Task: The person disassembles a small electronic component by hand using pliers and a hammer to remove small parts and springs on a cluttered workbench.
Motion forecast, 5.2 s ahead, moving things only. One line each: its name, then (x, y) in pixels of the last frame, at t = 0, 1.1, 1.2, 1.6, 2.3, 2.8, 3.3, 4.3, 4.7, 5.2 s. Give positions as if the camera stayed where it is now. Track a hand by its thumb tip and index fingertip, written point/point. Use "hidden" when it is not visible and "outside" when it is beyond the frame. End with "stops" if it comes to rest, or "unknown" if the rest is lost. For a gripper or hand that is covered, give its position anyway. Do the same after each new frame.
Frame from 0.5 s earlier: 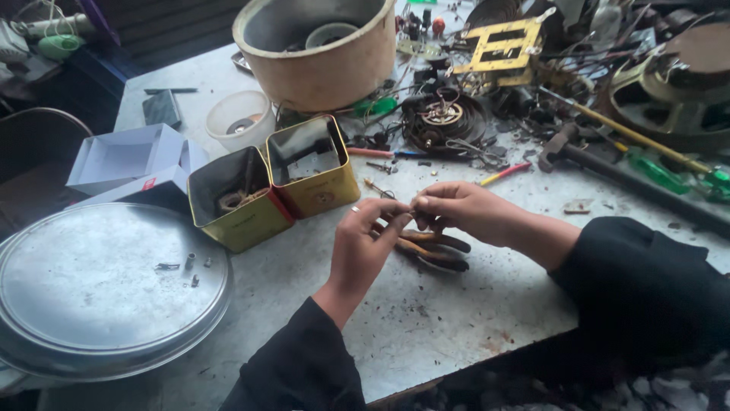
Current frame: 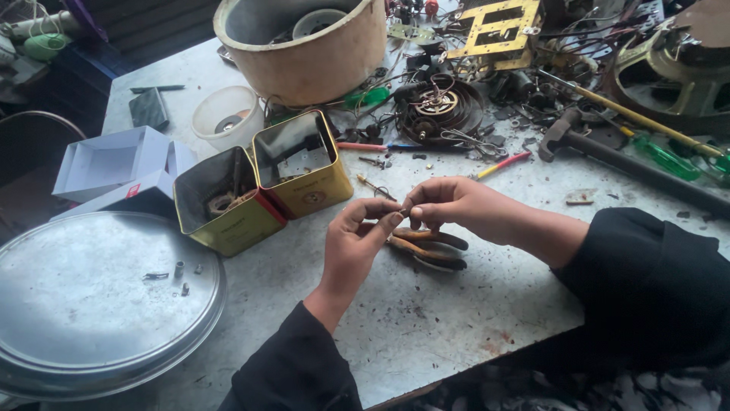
orange-handled pliers: (415, 244) (415, 244) (415, 244) (415, 244) (380, 203) (387, 234) (383, 259) (383, 259) (383, 259) (396, 246)
small metal component: (406, 211) (409, 214) (409, 215) (409, 214) (438, 182) (426, 200) (411, 221) hidden hidden hidden
left hand: (395, 217)/(396, 208) (404, 224)/(405, 213) (404, 223)/(405, 214) (403, 223)/(402, 212) (407, 228)/(396, 181) (409, 245)/(405, 198) (408, 225)/(411, 214) (271, 166)/(265, 173) (276, 168)/(269, 165) (388, 242)/(382, 203)
right hand: (416, 210)/(404, 213) (416, 211)/(406, 219) (415, 212)/(407, 220) (421, 212)/(410, 212) (450, 199)/(445, 192) (456, 259)/(456, 249) (417, 227)/(415, 218) (414, 242)/(395, 227) (414, 227)/(398, 219) (430, 212)/(421, 213)

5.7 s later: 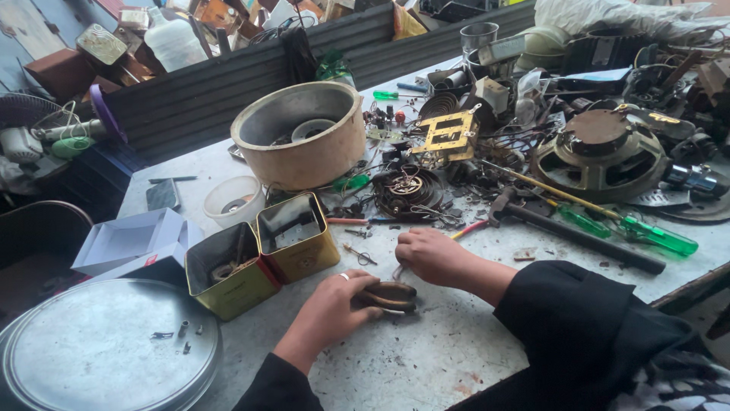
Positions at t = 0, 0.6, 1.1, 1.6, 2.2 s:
short red wire piece: (398, 269) (382, 272) (377, 270) (377, 274) (375, 276)
left hand: (374, 313)/(375, 281) (375, 281)/(375, 270) (371, 278)/(369, 268) (366, 275)/(372, 268) (363, 271)/(369, 271)
right hand: (404, 263)/(407, 262) (394, 274)/(391, 266) (388, 278)/(383, 268) (389, 276)/(383, 269) (391, 284)/(384, 278)

